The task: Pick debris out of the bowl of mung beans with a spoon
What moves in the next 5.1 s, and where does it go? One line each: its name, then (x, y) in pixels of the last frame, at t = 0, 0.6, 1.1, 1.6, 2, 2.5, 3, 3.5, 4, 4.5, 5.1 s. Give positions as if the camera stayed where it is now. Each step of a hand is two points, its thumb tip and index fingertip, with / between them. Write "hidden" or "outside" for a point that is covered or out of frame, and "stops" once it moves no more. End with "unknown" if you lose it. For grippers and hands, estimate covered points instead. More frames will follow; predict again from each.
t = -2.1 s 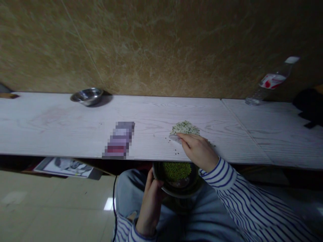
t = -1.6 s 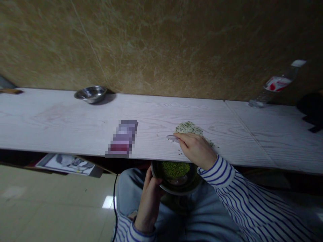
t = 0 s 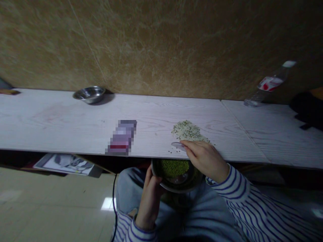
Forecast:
steel bowl of mung beans: (177, 173) (174, 176) (185, 183) (185, 183) (187, 183) (190, 183) (191, 182) (190, 181) (191, 182) stops
clear plastic scraper: (178, 145) (185, 152) (202, 151) (215, 151) (218, 149) (217, 151) (203, 147) (195, 137) (215, 127) (216, 136) (202, 133)
left hand: (161, 176)/(158, 161) (160, 180)/(155, 163) (170, 187)/(165, 173) (173, 190)/(167, 173) (172, 187)/(168, 173) (174, 184)/(168, 171) (176, 183)/(168, 169) (174, 182)/(167, 169) (175, 180)/(168, 168) (177, 181)/(169, 167) (176, 181)/(169, 166)
right hand: (187, 147)/(179, 143) (197, 153)/(187, 149) (214, 155)/(205, 148) (225, 156)/(218, 148) (228, 153)/(222, 146) (228, 153)/(220, 148) (212, 146)/(205, 146) (204, 135)/(197, 134) (220, 128)/(218, 120) (220, 136)/(219, 130) (205, 132)/(204, 124)

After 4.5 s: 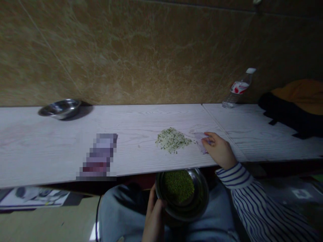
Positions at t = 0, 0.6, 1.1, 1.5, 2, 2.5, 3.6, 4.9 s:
clear plastic scraper: (200, 141) (186, 140) (186, 126) (175, 123) (172, 129) (172, 136) (178, 148) (184, 155)
right hand: (203, 140)/(203, 134) (188, 138)/(187, 130) (189, 125)/(186, 122) (179, 122)/(175, 119) (176, 128)/(170, 127) (178, 135)/(172, 133) (186, 146)/(178, 144) (192, 153)/(184, 149)

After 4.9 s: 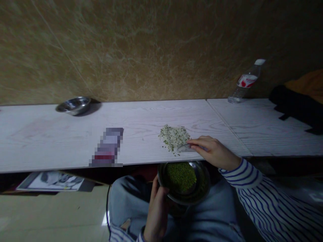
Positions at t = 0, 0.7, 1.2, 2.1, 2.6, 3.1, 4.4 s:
clear plastic scraper: (185, 147) (181, 146) (181, 148) (179, 146) (193, 146) (198, 146) (191, 148)
right hand: (192, 146)/(184, 142) (189, 144)/(182, 141) (191, 147)/(183, 144) (188, 145)/(180, 143) (203, 147)/(196, 144) (209, 149)/(201, 145) (200, 151)/(193, 147)

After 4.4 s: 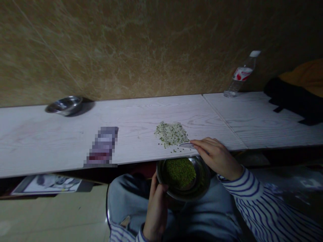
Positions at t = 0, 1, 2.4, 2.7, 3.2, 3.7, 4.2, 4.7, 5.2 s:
steel bowl of mung beans: (183, 177) (181, 177) (179, 177) (178, 177) (176, 176) (177, 176) (177, 176) (179, 176) (180, 176)
clear plastic scraper: (187, 145) (177, 148) (171, 136) (164, 135) (160, 142) (171, 144) (175, 145) (182, 146) (184, 150)
pile of rice and mung beans: (172, 134) (172, 134) (167, 132) (166, 130) (167, 129) (169, 133) stops
left hand: (166, 182)/(162, 166) (164, 182)/(160, 166) (162, 183)/(157, 167) (162, 183)/(155, 166) (160, 182)/(155, 166) (160, 181)/(157, 167) (160, 182)/(156, 168) (162, 182)/(158, 167) (163, 181)/(160, 167)
right hand: (196, 147)/(189, 143) (185, 151)/(178, 145) (180, 138)/(173, 134) (171, 137)/(164, 135) (170, 142)/(163, 142) (181, 146)/(173, 145) (187, 148)/(180, 144) (193, 150)/(185, 146) (195, 155)/(187, 151)

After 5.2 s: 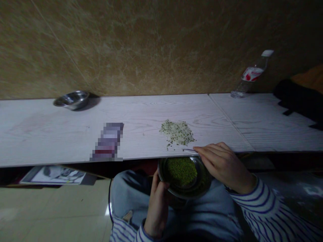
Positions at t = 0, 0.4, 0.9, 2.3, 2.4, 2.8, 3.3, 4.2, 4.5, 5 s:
steel bowl of mung beans: (185, 175) (183, 175) (183, 175) (180, 173) (180, 173) (178, 173) (178, 173) (181, 174) (181, 175) (179, 175)
clear plastic scraper: (190, 149) (184, 145) (186, 144) (176, 146) (175, 146) (172, 145) (172, 147) (180, 148) (178, 146) (175, 142)
right hand: (201, 155)/(193, 150) (195, 149)/(187, 144) (196, 148)/(188, 143) (187, 148)/(179, 145) (186, 148)/(178, 145) (184, 148)/(175, 145) (183, 149)/(175, 146) (190, 151)/(181, 147) (187, 149)/(180, 142) (182, 145)/(176, 139)

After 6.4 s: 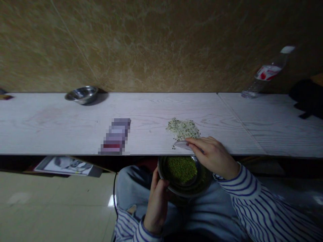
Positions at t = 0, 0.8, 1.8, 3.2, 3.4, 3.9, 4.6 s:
clear plastic scraper: (182, 145) (181, 148) (174, 146) (187, 130) (184, 134) (190, 141) (197, 147)
right hand: (191, 146)/(184, 140) (191, 148)/(184, 144) (181, 147)/(175, 141) (194, 133)/(188, 127) (193, 136)/(185, 131) (202, 143)/(194, 138) (207, 150)/(199, 144)

